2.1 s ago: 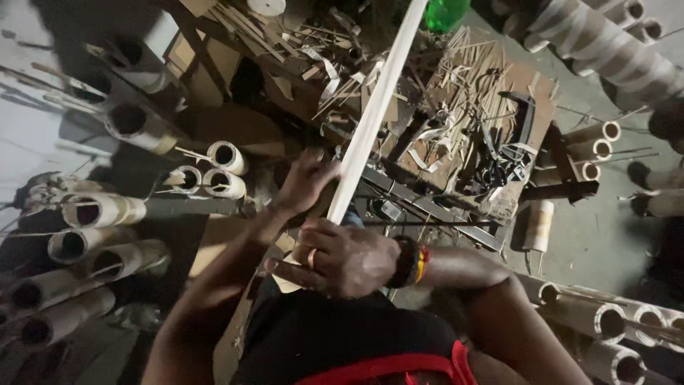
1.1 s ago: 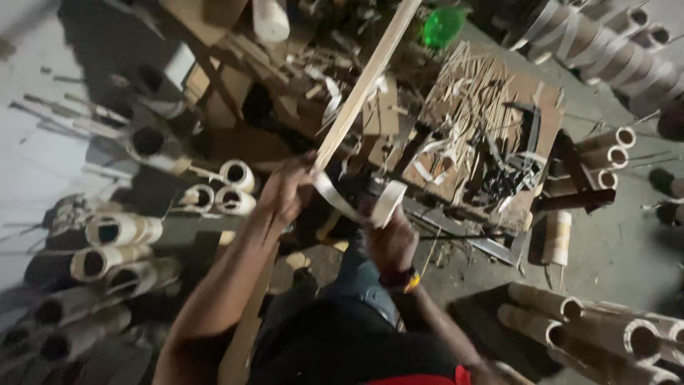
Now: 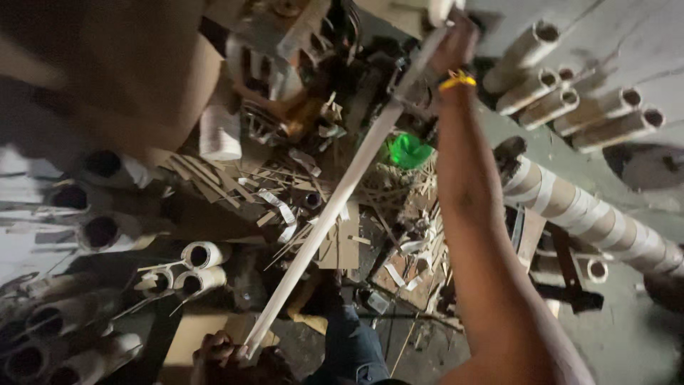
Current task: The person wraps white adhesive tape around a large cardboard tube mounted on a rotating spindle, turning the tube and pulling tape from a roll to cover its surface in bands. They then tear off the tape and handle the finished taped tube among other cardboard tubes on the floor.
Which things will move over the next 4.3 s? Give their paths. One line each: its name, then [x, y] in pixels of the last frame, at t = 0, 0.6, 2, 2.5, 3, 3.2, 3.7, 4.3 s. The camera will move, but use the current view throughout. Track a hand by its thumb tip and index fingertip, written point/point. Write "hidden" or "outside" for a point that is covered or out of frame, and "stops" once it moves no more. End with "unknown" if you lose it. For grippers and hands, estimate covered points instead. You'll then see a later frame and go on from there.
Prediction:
roll of white tape: [380, 198] outside [455, 153] [436, 26] [407, 87] outside outside [364, 305]
looped bundle of white tape strips: [323, 225] [324, 284] [325, 208] [320, 226] [334, 224] [341, 224] [308, 326] [320, 223]
left hand: [247, 343]/[239, 346] [268, 351]/[278, 345] [236, 336]/[239, 337] [251, 328]/[248, 325] [263, 354]/[262, 352] [272, 360]/[274, 363] [279, 351]/[280, 359] [238, 340]/[247, 337]

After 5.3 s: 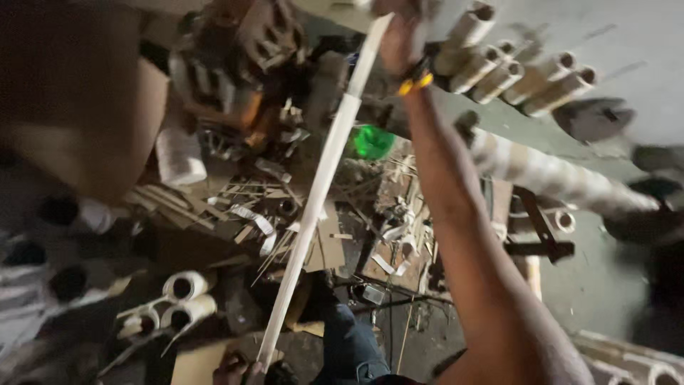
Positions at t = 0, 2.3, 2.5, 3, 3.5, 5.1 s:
roll of white tape: hidden hidden outside outside outside [415, 56]
looped bundle of white tape strips: [308, 227] [311, 225] [316, 230] [301, 367] [289, 359] [307, 224]
left hand: [266, 351]/[261, 342] [263, 362]/[258, 352] [267, 382]/[268, 362] outside [274, 384]/[279, 384] [242, 364]/[246, 364]
right hand: outside [450, 22]/[453, 4] outside outside outside [434, 107]/[436, 71]

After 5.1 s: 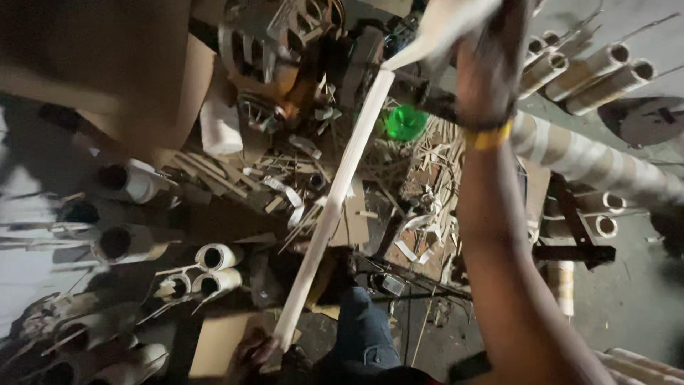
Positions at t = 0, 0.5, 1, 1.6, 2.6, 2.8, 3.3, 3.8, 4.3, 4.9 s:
roll of white tape: [460, 13] outside outside [378, 332] outside [392, 192] outside [369, 312] [446, 27] [354, 242]
looped bundle of white tape strips: [335, 203] [319, 284] [319, 303] [328, 211] [335, 213] [341, 207] [318, 281] [329, 216] [333, 199] [338, 203]
left hand: [266, 330]/[269, 332] [292, 326]/[308, 315] [297, 330]/[313, 320] [264, 320]/[276, 315] [276, 321]/[278, 320] [281, 325]/[286, 323] [294, 325]/[309, 314] [283, 321]/[286, 320] [276, 320]/[277, 312] [282, 321]/[283, 322]
right hand: [476, 65]/[480, 29] outside outside [386, 336]/[371, 323] outside [403, 162]/[411, 140] outside [382, 306]/[367, 295] [454, 11]/[431, 8] unknown

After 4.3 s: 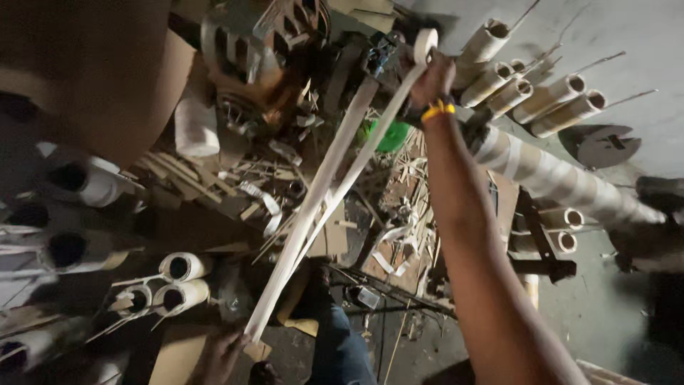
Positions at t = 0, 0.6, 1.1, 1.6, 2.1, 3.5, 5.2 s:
roll of white tape: [425, 46] [332, 251] outside outside [396, 236] outside hidden
looped bundle of white tape strips: [311, 209] [316, 212] [295, 289] [279, 330] [314, 198] [303, 262] [338, 216]
left hand: [246, 335]/[248, 326] [253, 336]/[253, 337] [272, 315]/[279, 319] [286, 334]/[298, 323] [241, 323]/[247, 327] [262, 328]/[271, 326] [272, 361]/[266, 363]

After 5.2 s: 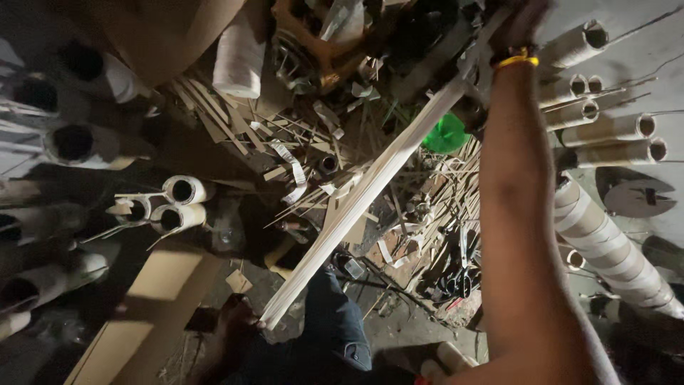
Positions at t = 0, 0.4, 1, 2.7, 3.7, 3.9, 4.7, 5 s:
roll of white tape: hidden hidden outside hidden [308, 343] [294, 324] [376, 230] hidden
looped bundle of white tape strips: [360, 198] [359, 200] [317, 285] [339, 190] [317, 277] [329, 247] [387, 187] [376, 184]
left hand: [259, 318]/[254, 317] [268, 327]/[264, 332] [281, 311]/[294, 304] [237, 294]/[236, 293] [267, 326]/[286, 327] [277, 305]/[284, 299] [364, 200]/[357, 205] [355, 191]/[349, 194]

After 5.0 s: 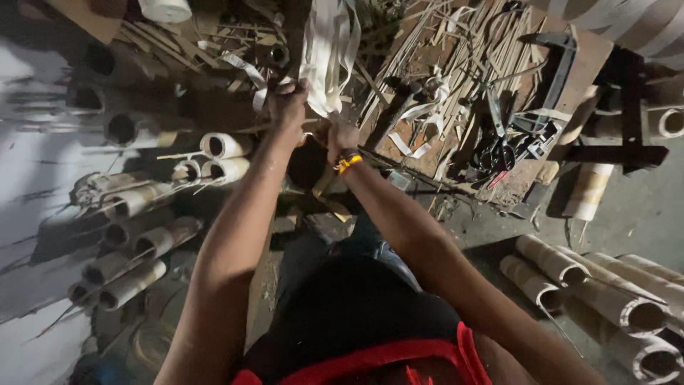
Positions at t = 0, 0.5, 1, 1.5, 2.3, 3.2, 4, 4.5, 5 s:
looped bundle of white tape strips: [329, 53] [321, 80] [321, 68] [325, 57] [326, 46] [326, 53] [330, 60] stops
large black-handled scissors: [497, 137] [497, 137] [490, 131] [419, 160] [382, 132] [386, 139] [373, 128] stops
left hand: [312, 70]/[309, 77] [299, 86]/[299, 84] [297, 82]/[284, 70] [312, 72]/[311, 78] [332, 69]/[337, 63] [315, 58]/[316, 47] [316, 71]/[321, 76] [336, 83]/[329, 83] [330, 85]/[334, 85]
right hand: [334, 95]/[321, 108] [477, 137]/[483, 143] [471, 134]/[472, 143] [453, 192]/[428, 198] [416, 160]/[403, 170] [428, 161]/[402, 169] [407, 154]/[399, 169] [396, 148]/[392, 160] [400, 145]/[396, 164]

